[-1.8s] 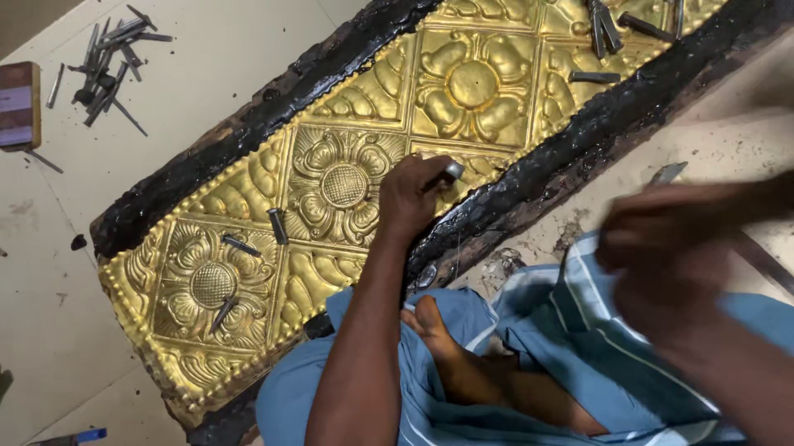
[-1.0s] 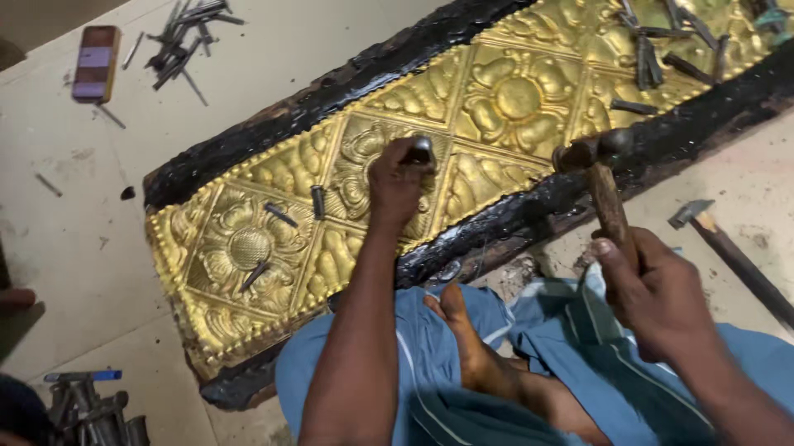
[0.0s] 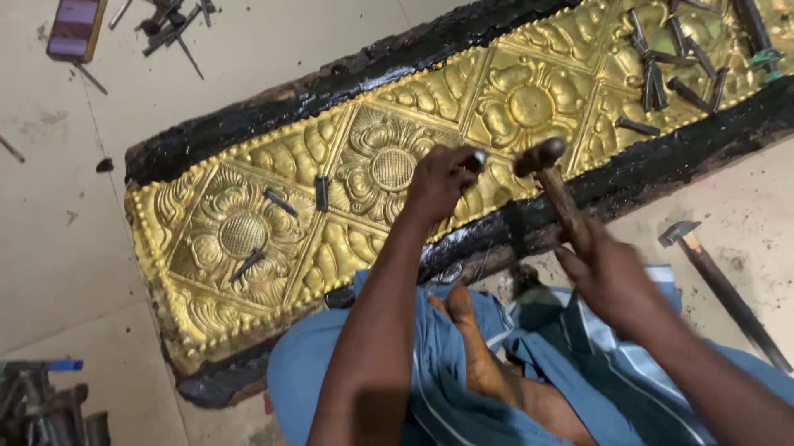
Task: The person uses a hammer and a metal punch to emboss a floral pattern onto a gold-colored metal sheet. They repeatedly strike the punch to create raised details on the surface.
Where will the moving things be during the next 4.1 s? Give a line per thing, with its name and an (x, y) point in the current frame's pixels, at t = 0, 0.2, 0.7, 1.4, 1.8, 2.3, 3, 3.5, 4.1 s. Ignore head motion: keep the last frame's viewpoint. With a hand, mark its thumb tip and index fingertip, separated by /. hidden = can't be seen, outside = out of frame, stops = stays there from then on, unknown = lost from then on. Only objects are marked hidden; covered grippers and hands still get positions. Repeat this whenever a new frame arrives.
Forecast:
wooden-handled ball-peen hammer: (557, 196) (755, 207) (716, 256) (650, 175) (633, 189) (683, 261) (738, 234) (753, 109) (531, 192)
steel embossing punch: (470, 162) (481, 170) (486, 172) (491, 173) (494, 181) (489, 195) (466, 147) (458, 151) (459, 178)
left hand: (476, 171)/(482, 148) (481, 180)/(484, 155) (482, 183)/(493, 163) (486, 184)/(498, 169) (486, 190)/(501, 176) (480, 194)/(502, 181) (467, 162)/(472, 135) (464, 165)/(461, 149) (465, 171)/(465, 156)
right hand: (565, 256)/(571, 243) (612, 237)/(631, 247) (630, 249)/(645, 240) (608, 267)/(609, 248) (600, 274)/(600, 256) (586, 271)/(593, 277) (610, 202)/(623, 180) (618, 182)/(641, 140) (544, 244)/(551, 210)

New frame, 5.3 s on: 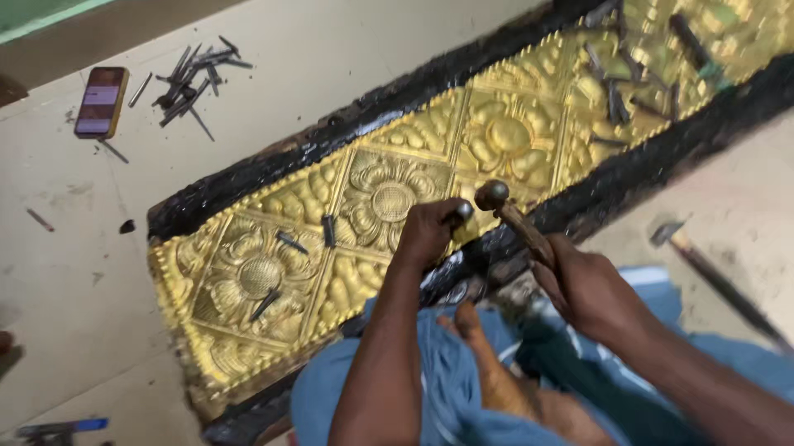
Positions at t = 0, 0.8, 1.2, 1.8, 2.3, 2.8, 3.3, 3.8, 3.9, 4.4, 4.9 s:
wooden-handled ball-peen hammer: (521, 228) (525, 245) (528, 257) (585, 312) (528, 272) (755, 216) (639, 160) (504, 201) (523, 180) (615, 172) (677, 277)
steel embossing punch: (458, 214) (464, 227) (469, 235) (468, 232) (471, 240) (457, 206) (448, 195) (450, 193) (441, 198) (455, 204) (459, 215)
left hand: (459, 205)/(469, 193) (458, 222)/(472, 214) (464, 235)/(478, 218) (465, 235)/(480, 222) (465, 237)/(481, 222) (458, 211)/(465, 196) (446, 203)/(449, 191) (449, 201)/(453, 184) (445, 200)/(445, 181) (455, 214)/(461, 203) (453, 218)/(467, 210)
right hand: (539, 266)/(538, 236) (536, 296)/(545, 269) (534, 306)/(544, 288) (545, 317)/(546, 289) (530, 310)/(541, 294) (631, 240)/(620, 241) (564, 213)/(572, 192) (525, 242)/(544, 229) (536, 227)/(554, 217) (578, 243)/(590, 233) (569, 270)/(575, 257)

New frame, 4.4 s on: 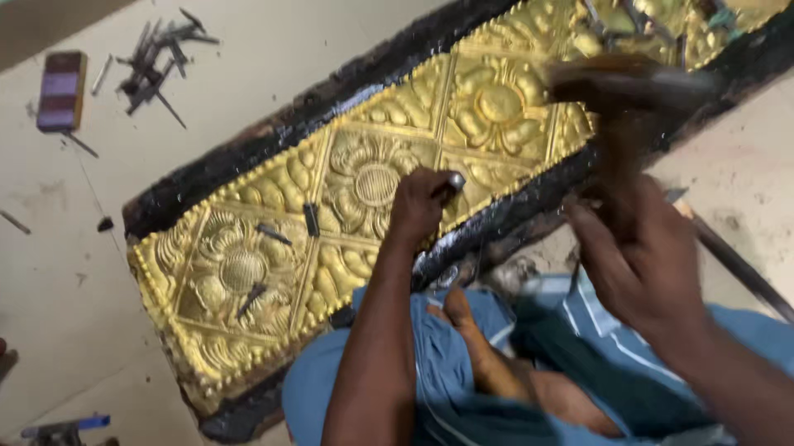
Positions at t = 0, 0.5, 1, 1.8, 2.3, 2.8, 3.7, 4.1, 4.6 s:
wooden-handled ball-peen hammer: (620, 142) (690, 256) (525, 238) (568, 231) (586, 161) (537, 196) (576, 190) (592, 196) (700, 256)
steel embossing punch: (449, 185) (454, 196) (455, 207) (454, 182) (453, 182) (452, 175) (465, 182) (476, 184) (468, 201)
left hand: (450, 195)/(456, 183) (448, 199)/(462, 190) (460, 201)/(469, 195) (444, 196)/(441, 191) (451, 190)/(453, 171) (453, 183)/(441, 171) (456, 189)/(466, 176) (456, 193)/(471, 184) (461, 205)/(472, 193)
right hand: (580, 224)/(594, 211) (571, 252)/(578, 238) (540, 288)/(545, 254) (553, 272)/(569, 245) (536, 215)/(538, 202) (538, 247)/(549, 219) (572, 244)/(587, 228) (579, 256)/(588, 234) (583, 253)/(603, 240)

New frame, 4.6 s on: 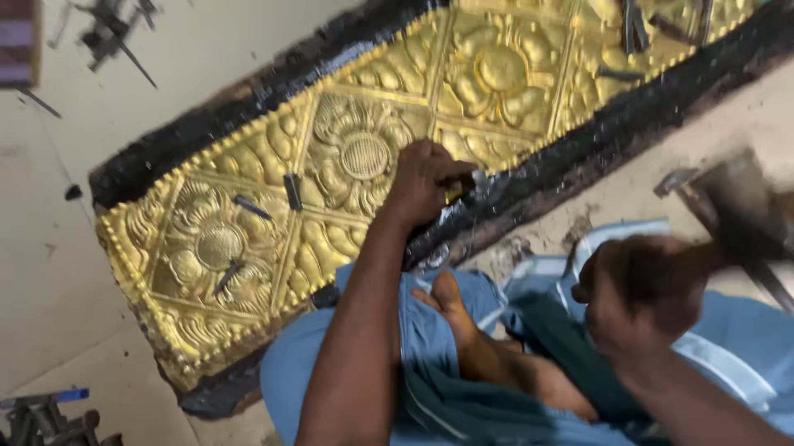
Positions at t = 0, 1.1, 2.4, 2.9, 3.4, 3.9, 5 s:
wooden-handled ball-peen hammer: (707, 254) (713, 220) (632, 82) (556, 177) (532, 169) (633, 138) (726, 73)
steel embossing punch: (466, 181) (445, 147) (434, 162) (443, 165) (450, 169) (454, 140) (433, 159)
left hand: (459, 185)/(471, 172) (445, 162)/(444, 135) (436, 170)/(431, 150) (446, 169)/(447, 155) (436, 173)/(455, 158) (437, 158)/(454, 143) (437, 166)/(435, 150)
right hand: (585, 244)/(606, 231) (613, 195)/(634, 203) (571, 143)/(600, 94) (556, 206)/(547, 187) (548, 227)/(563, 198) (579, 215)/(588, 198) (580, 164)/(593, 140)

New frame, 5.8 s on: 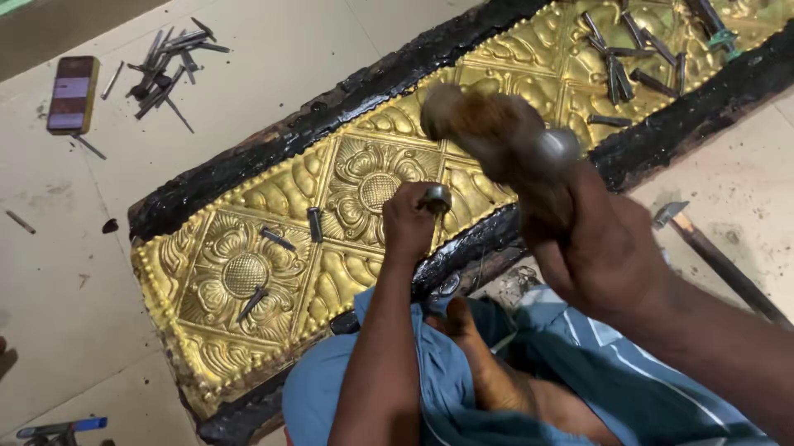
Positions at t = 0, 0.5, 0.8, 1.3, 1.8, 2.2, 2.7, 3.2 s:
wooden-handled ball-peen hammer: (527, 167) (712, 123) (630, 113) (646, 204) (599, 190) (608, 169) (535, 192) (643, 184)
steel embossing punch: (434, 198) (445, 187) (440, 170) (436, 195) (451, 181) (453, 184) (453, 191) (461, 196)
left hand: (435, 201)/(439, 189) (447, 192)/(449, 179) (431, 183)/(435, 169) (441, 200)/(440, 185) (437, 192)/(445, 171) (442, 197)/(456, 182) (450, 192)/(456, 174) (448, 203)/(460, 190)
right hand: (540, 221)/(556, 169) (563, 213)/(563, 180) (588, 209)/(607, 185) (553, 231)/(546, 198) (576, 235)/(567, 197) (575, 219)/(577, 190) (550, 248)/(557, 215) (599, 261)/(612, 243)

